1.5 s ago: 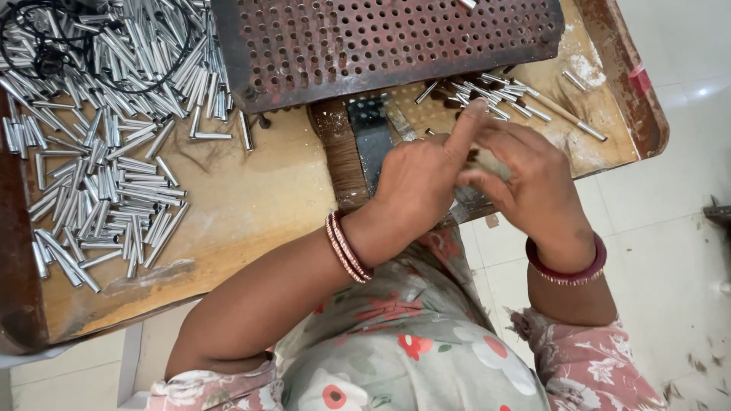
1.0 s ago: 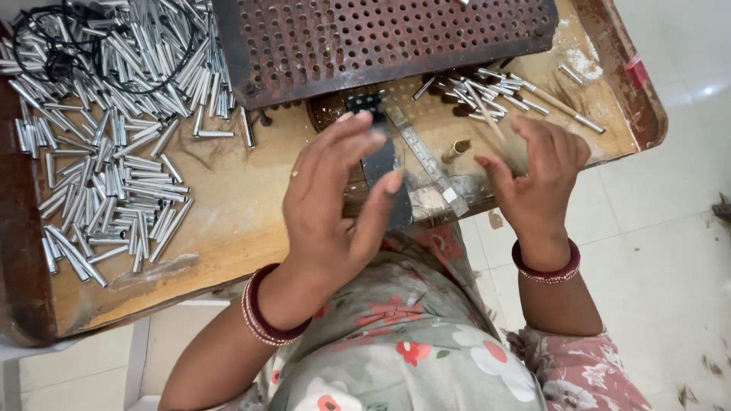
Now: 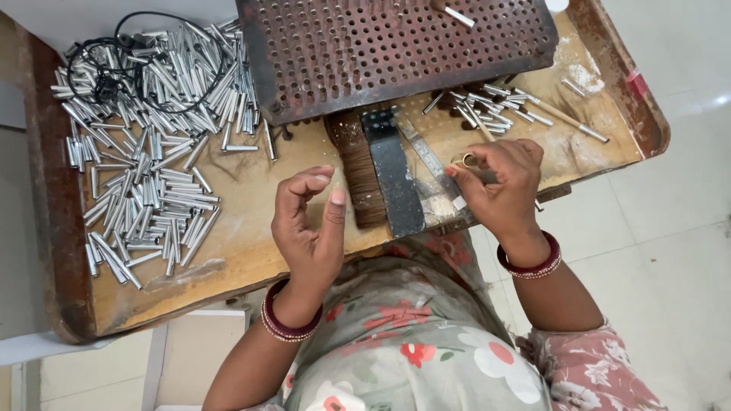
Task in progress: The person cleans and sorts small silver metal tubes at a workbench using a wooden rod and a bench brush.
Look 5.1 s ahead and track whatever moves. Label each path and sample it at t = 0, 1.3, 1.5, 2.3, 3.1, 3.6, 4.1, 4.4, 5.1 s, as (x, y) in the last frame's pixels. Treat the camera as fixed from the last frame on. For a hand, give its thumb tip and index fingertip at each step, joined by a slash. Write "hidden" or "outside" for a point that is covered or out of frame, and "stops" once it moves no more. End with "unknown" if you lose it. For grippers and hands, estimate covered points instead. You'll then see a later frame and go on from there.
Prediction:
wooden rod with metal tips: (484, 130) (484, 130) (484, 130) (484, 130) (484, 130) (484, 130) (484, 130) (484, 130) (489, 156)
small brass cylinder cup: (465, 162) (444, 169) stops
small silver metal tube: hidden hidden hidden hidden (428, 242) (424, 251) (415, 248) (417, 253) (370, 229)
tuft of brown bristles: hidden (459, 222) (456, 229) hidden (457, 231) (454, 238) (451, 246) (446, 249) hidden
left hand: (338, 191)/(324, 183) (438, 227)/(441, 222) (429, 230)/(430, 236) (233, 138)/(236, 132) (417, 254)/(418, 238) (410, 252)/(406, 242) (401, 249)/(399, 243) (407, 256)/(403, 245) (375, 233)/(373, 223)
right hand: (448, 167)/(467, 153) (477, 222)/(470, 215) (468, 234)/(458, 224) (477, 218)/(486, 203) (459, 235)/(458, 223) (446, 248)/(448, 239) (450, 297)/(453, 220) (451, 291)/(463, 218) (491, 155)/(514, 142)

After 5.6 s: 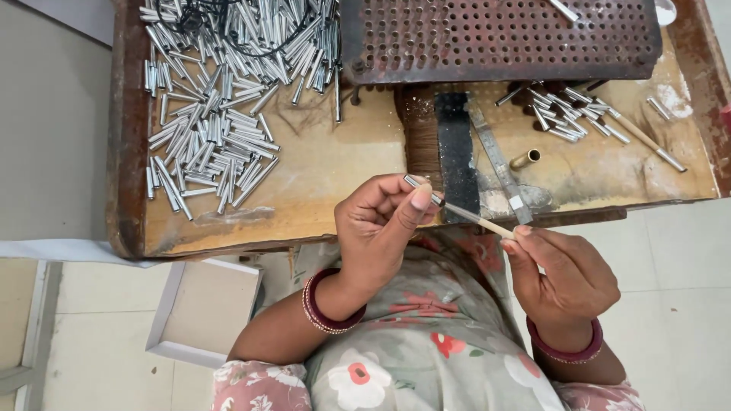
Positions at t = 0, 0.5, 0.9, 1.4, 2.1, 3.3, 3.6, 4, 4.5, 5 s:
wooden rod with metal tips: (498, 229) (572, 162) (567, 170) stops
small silver metal tube: (424, 191) (449, 211) (487, 252) (482, 257) (554, 222) hidden hidden hidden hidden hidden
tuft of brown bristles: hidden (428, 204) hidden hidden (546, 203) hidden hidden hidden hidden hidden
tuft of brown bristles: hidden hidden hidden hidden hidden hidden hidden hidden (428, 202) (458, 216)
left hand: (418, 197)/(421, 189) (448, 218)/(443, 208) (478, 256)/(475, 238) (456, 242)/(462, 241) (502, 301)/(490, 274) (467, 237)/(435, 140) (408, 222)/(394, 151) (399, 201)/(386, 164) (426, 214)/(422, 200) (468, 221)/(462, 230)
right hand: (508, 236)/(526, 232) (570, 172)/(576, 165) (489, 260)/(497, 245) (489, 267)/(499, 254) (557, 232)/(567, 227) (478, 215)/(485, 201) (467, 211)/(478, 199) (432, 207)/(435, 199) (439, 198)/(448, 200) (478, 235)/(491, 231)

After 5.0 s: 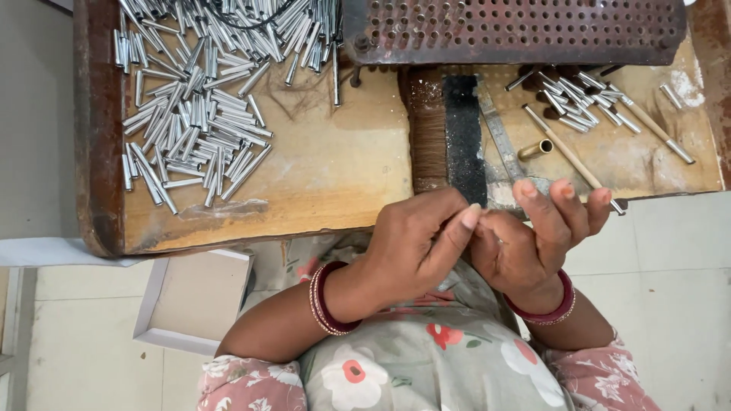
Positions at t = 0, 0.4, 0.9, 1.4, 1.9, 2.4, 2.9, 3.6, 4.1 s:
small brass cylinder cup: (535, 150) (535, 150) (535, 150) (535, 150) (549, 148) (548, 141) (539, 138) (531, 142) (531, 142)
tuft of brown bristles: (460, 205) (492, 221) (528, 180) (562, 142) hidden hidden hidden (557, 156) (533, 209)
left hand: (473, 213)/(466, 221) (476, 211)/(471, 219) (538, 156)/(589, 82) (542, 150)/(602, 61) (457, 163)/(434, 166) (410, 151)/(399, 144) (407, 151)/(395, 142) (480, 173)/(472, 149) (518, 200)/(513, 210)
right hand: (481, 226)/(494, 221) (515, 220)/(517, 211) (572, 142)/(570, 146) (533, 190)/(573, 128) (527, 147)/(552, 137) (519, 148)/(543, 139) (512, 149)/(538, 138) (576, 150)/(567, 154) (563, 215)/(547, 196)

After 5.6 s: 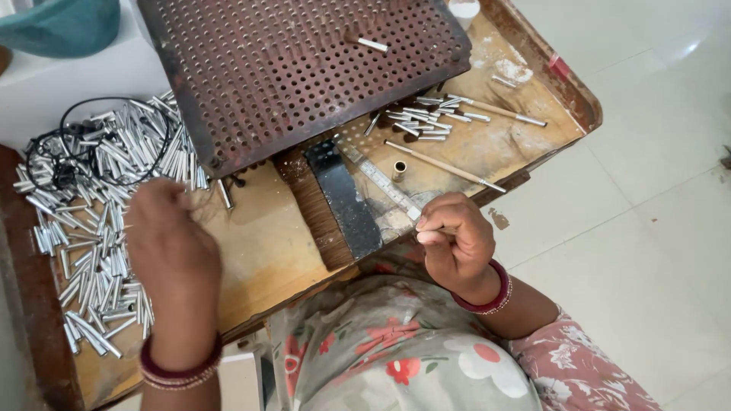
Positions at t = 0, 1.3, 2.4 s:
left hand: (173, 205)/(175, 194) (371, 271)/(367, 260) (375, 276)/(368, 265)
right hand: (419, 229)/(426, 224) (403, 261)/(408, 253) (408, 326)/(393, 245)

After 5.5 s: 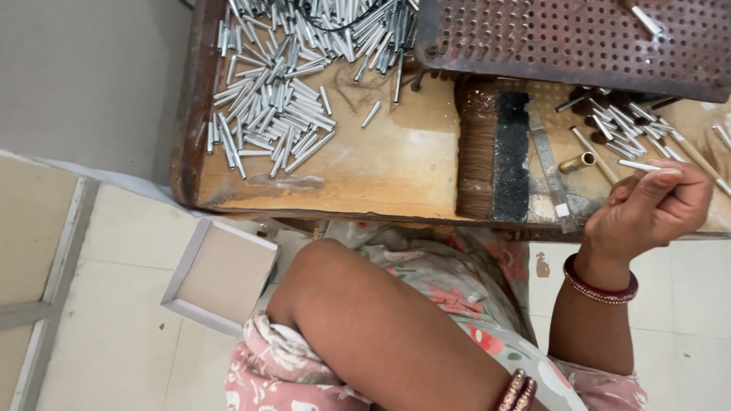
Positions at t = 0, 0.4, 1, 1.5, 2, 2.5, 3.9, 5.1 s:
wooden rod with metal tips: (605, 169) (605, 169) (651, 209) (557, 257) (639, 211) (622, 212) stops
small silver metal tube: (640, 167) (671, 196) (496, 218) (481, 202) (502, 222) (529, 278) (574, 269) hidden
tuft of brown bristles: hidden hidden hidden hidden (483, 207) hidden (569, 252) hidden
right hand: (673, 175)/(652, 180) (702, 210)/(667, 214) (632, 210)/(654, 210) (553, 263)/(574, 263) (629, 220)/(633, 215) (522, 284)/(532, 270) (580, 283)/(585, 275) (512, 244)/(529, 227)

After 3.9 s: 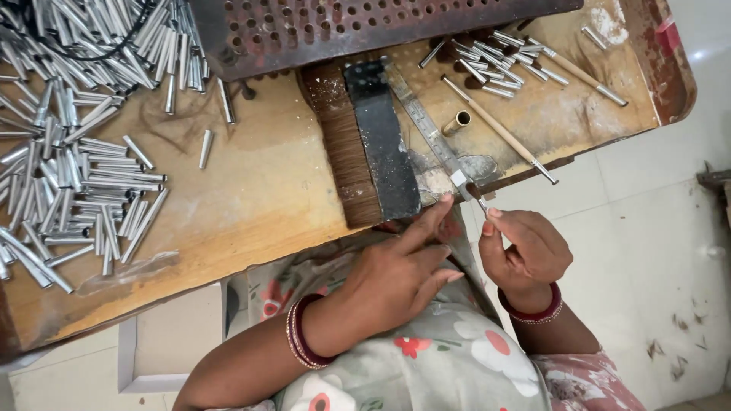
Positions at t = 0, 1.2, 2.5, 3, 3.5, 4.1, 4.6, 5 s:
small brass cylinder cup: (456, 123) (456, 123) (456, 123) (456, 123) (456, 123) (456, 123) (466, 125) (477, 123)
tuft of brown bristles: hidden hidden (404, 238) (427, 236) (450, 181) (475, 119) hidden hidden
left hand: (452, 276)/(440, 251) (382, 238)/(324, 159) (371, 241)/(360, 223) (403, 231)/(402, 241) (466, 130)/(481, 53) (457, 148)/(474, 34) (320, 181)/(311, 187) (319, 181)/(302, 174)
right hand: (494, 217)/(493, 210) (409, 214)/(417, 191) (419, 239)/(435, 222) (457, 228)/(460, 212) (499, 112)/(495, 115) (463, 169)/(489, 100) (449, 135)/(471, 122) (453, 132)/(471, 122)

